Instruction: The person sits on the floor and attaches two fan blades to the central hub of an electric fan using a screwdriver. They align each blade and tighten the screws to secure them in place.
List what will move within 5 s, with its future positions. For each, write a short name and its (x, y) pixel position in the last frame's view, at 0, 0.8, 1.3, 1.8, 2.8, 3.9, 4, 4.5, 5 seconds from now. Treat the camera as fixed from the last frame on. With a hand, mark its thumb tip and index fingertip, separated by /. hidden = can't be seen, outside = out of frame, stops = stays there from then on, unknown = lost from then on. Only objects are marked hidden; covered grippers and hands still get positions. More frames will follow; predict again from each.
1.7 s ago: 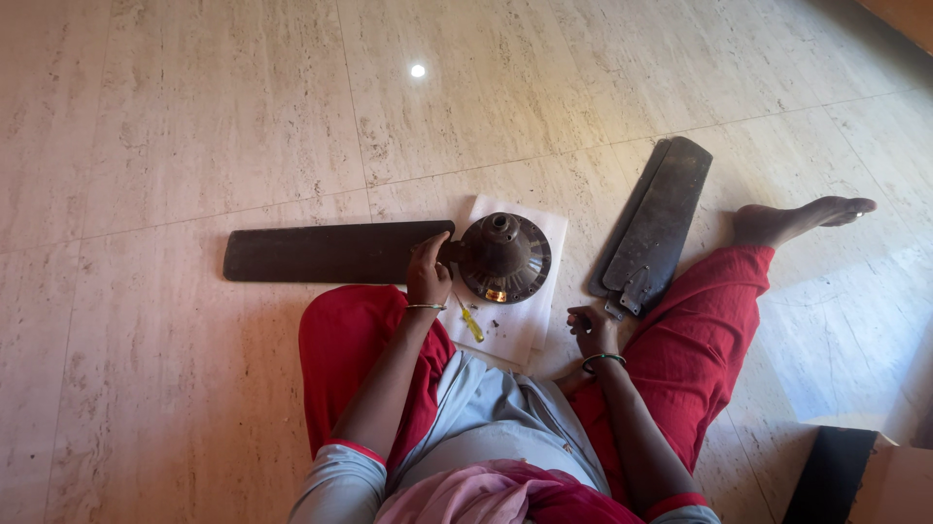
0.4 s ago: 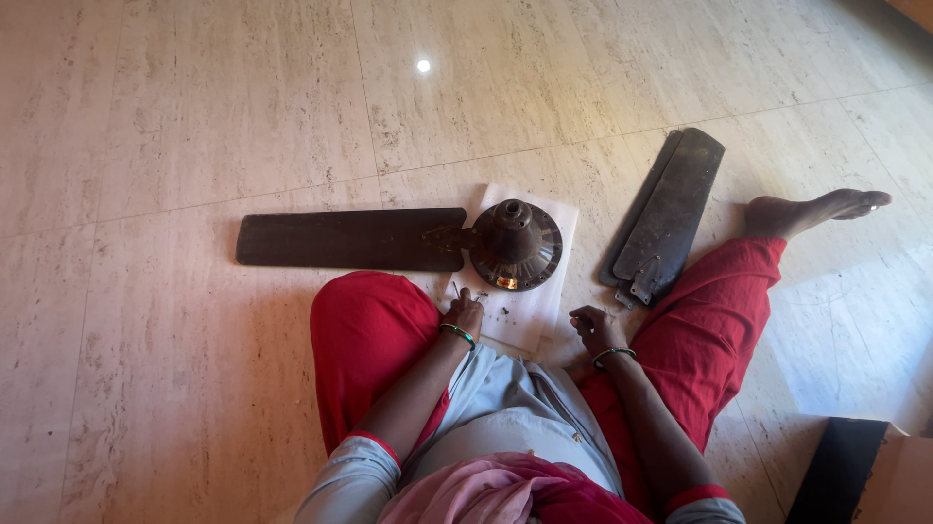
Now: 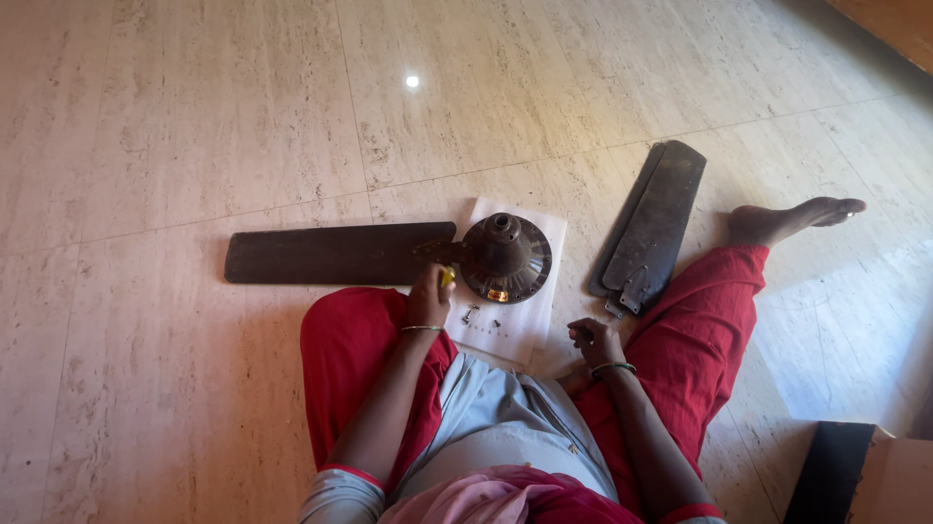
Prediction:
yellow screwdriver: (446, 277) (439, 246) (447, 247) (444, 243) (452, 239) stops
left hand: (448, 283)/(443, 271) (437, 251)/(435, 231) (448, 252)/(446, 233) (446, 246)/(441, 225) (453, 240)/(454, 229) stops
right hand: (571, 332)/(569, 324) (563, 330)/(558, 319) (560, 325)/(558, 318) (533, 287)/(531, 287) stops

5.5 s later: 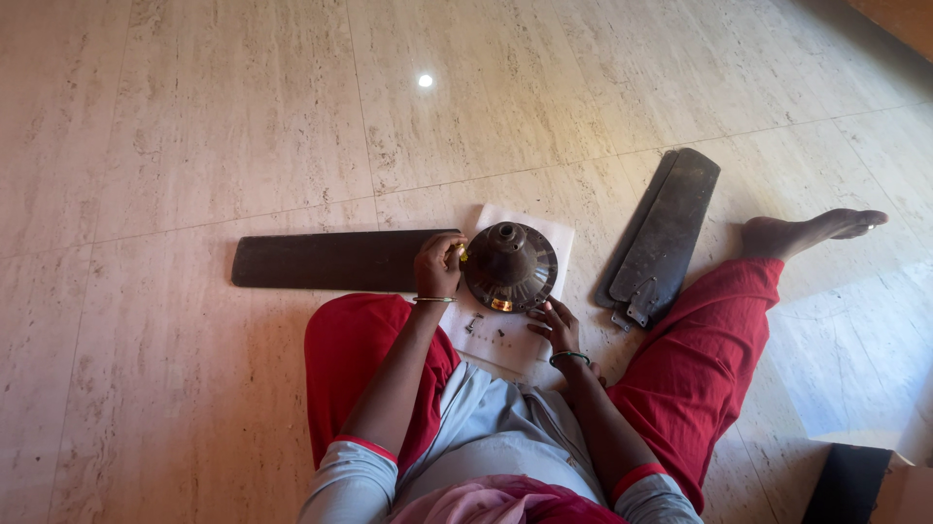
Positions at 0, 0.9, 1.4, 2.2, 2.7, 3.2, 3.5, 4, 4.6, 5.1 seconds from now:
yellow screwdriver: (459, 252) (460, 247) (461, 246) (452, 256) (440, 263) (414, 297) (417, 298) (417, 305) stops
dark brown fan motor hub: (510, 266) (509, 266) (509, 265) (510, 265) (513, 263) (511, 264) (509, 267) (503, 271) (502, 271) (490, 266)
dark brown fan blade: (345, 261) (345, 261) (345, 261) (345, 261) (345, 261) (345, 261) (351, 238) (395, 182) (447, 154) (594, 190)
white foam sheet: (504, 319) (504, 319) (504, 319) (504, 319) (504, 319) (504, 319) (498, 318) (490, 322) (489, 323) (481, 318)
left hand: (458, 248)/(463, 240) (462, 248)/(463, 236) (470, 246)/(466, 236) (449, 240)/(450, 235) (422, 244)/(426, 238) (394, 266)/(398, 261) (399, 265)/(403, 263) (402, 269)/(406, 267) (412, 271)/(416, 270) (410, 273)/(415, 273)
right hand: (548, 302)/(542, 294) (547, 300)/(542, 293) (546, 301)/(542, 294) (546, 301)/(543, 294) (547, 304)/(543, 297) (545, 289)/(551, 284) (541, 293)/(546, 289) (553, 292)/(570, 287) (536, 299)/(538, 303) (527, 310)/(535, 292)

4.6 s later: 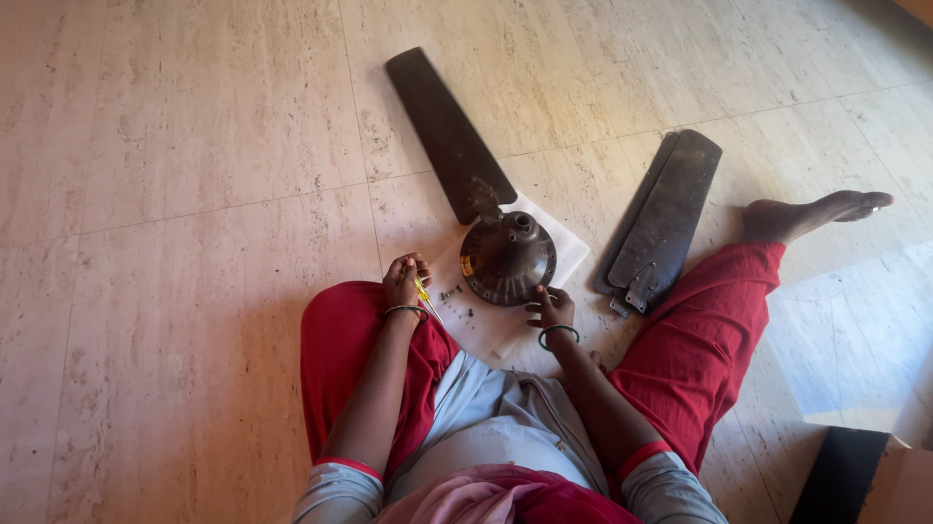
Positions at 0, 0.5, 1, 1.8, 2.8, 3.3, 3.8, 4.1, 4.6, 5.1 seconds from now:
yellow screwdriver: (423, 294) (421, 295) (416, 285) (411, 267) (423, 266) (424, 270) (441, 287) (437, 301) (405, 265) (385, 252)
dark brown fan blade: (449, 137) (602, 174) (608, 178) (616, 172) stops
dark brown fan blade: (666, 215) (666, 215) (666, 215) (666, 215) (679, 212) (759, 164) (428, 189) (409, 234) (342, 228) (341, 193)
left hand: (414, 258)/(418, 256) (412, 260)/(416, 260) (405, 261)/(398, 248) (409, 255)/(411, 252) (431, 258)/(432, 255) (430, 256)/(428, 252) (445, 261)/(446, 253) (444, 261)/(439, 248) (409, 230)/(393, 229) (401, 221)/(390, 224)
right hand: (539, 285)/(541, 289) (531, 297)/(539, 279) (525, 296)/(534, 284) (572, 279)/(578, 270) (665, 279)/(659, 280) (685, 276)/(679, 280) (537, 301)/(525, 300) (554, 294)/(518, 296) (564, 291)/(549, 288) (558, 292)/(547, 291)

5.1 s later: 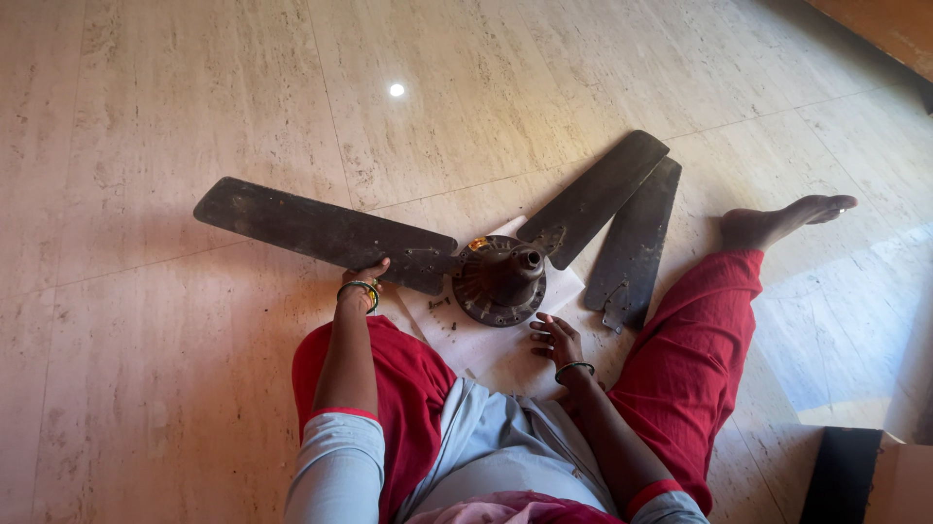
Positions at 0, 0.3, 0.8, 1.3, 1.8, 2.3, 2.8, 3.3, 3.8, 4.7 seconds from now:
yellow screwdriver: (373, 288) (377, 286) (370, 286) (363, 287) (365, 284) (369, 282) (370, 283) (507, 341) (513, 348) (560, 322)
dark brown fan blade: (327, 233) (335, 242) (347, 247) (345, 250) (355, 247) (364, 245) (376, 249) stops
left hand: (388, 257)/(377, 259) (392, 255)/(380, 260) (397, 265)/(383, 286) (386, 269)/(379, 272) (387, 275)/(377, 276) (389, 273)/(380, 277) (379, 276)/(373, 271) (503, 352)/(503, 312) (511, 362)/(519, 320) (505, 371)/(505, 339)
right hand: (549, 316)/(538, 315) (550, 314)/(539, 314) (550, 314)/(539, 312) (547, 312)/(536, 310) (547, 312)/(537, 310) (547, 314)/(537, 311) (550, 334)/(542, 336) (537, 335)/(527, 332) (515, 346)/(513, 341) (558, 323)/(565, 313)

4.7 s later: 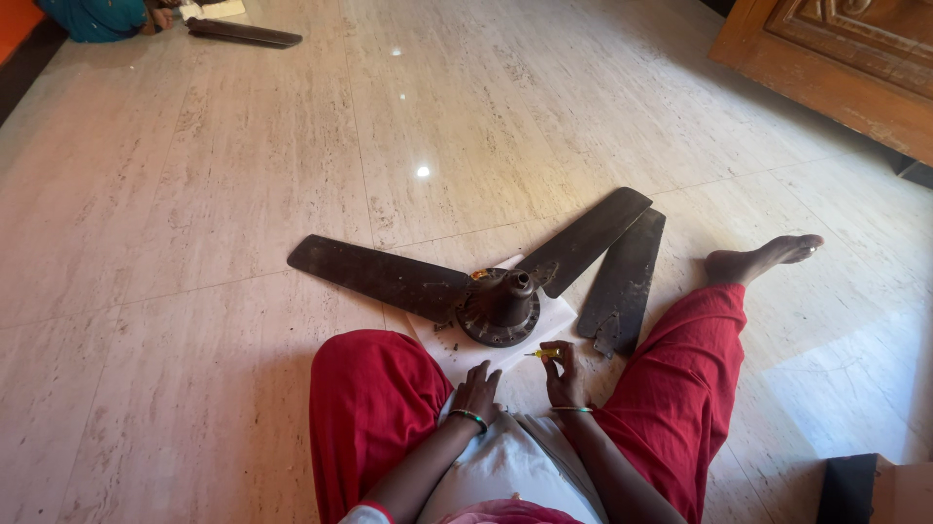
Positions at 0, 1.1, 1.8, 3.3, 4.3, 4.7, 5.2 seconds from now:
yellow screwdriver: (545, 354) (552, 336) (563, 342) (511, 380) (526, 362) (554, 312) (526, 312)
dark brown fan motor hub: (499, 307) (499, 307) (511, 323) stops
dark brown fan blade: (583, 240) (583, 240) (622, 267) (626, 277) stops
white foam sheet: (481, 351) (493, 349) (502, 368) (503, 395) stops
left hand: (496, 405)/(497, 375) (476, 368)/(477, 367) (482, 388)/(486, 393) (488, 409)/(476, 408) (676, 500)/(603, 476) outside/(677, 513) outside/(720, 460)
right hand: (543, 355)/(549, 345) (536, 330)/(539, 342) (547, 351)/(562, 352) (509, 387)/(520, 390) (515, 368)/(515, 352) (544, 311)/(552, 298) (519, 306)/(518, 301)

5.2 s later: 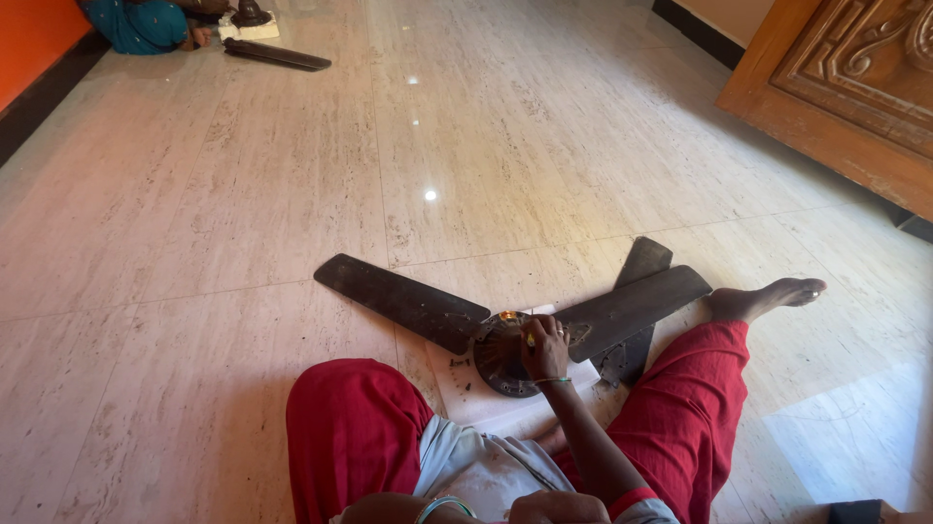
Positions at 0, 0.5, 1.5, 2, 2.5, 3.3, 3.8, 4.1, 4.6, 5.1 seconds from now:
yellow screwdriver: (531, 339) (524, 332) (511, 319) stops
left hand: outside/(706, 475) (584, 353)/(563, 300) (474, 402)/(485, 365) (476, 404)/(483, 368) stops
right hand: (524, 333)/(523, 328) (574, 341)/(565, 316) (511, 320)/(519, 315) (519, 314)/(526, 292) (523, 313)/(525, 296) (522, 313)/(521, 303) (524, 311)/(523, 300) stops

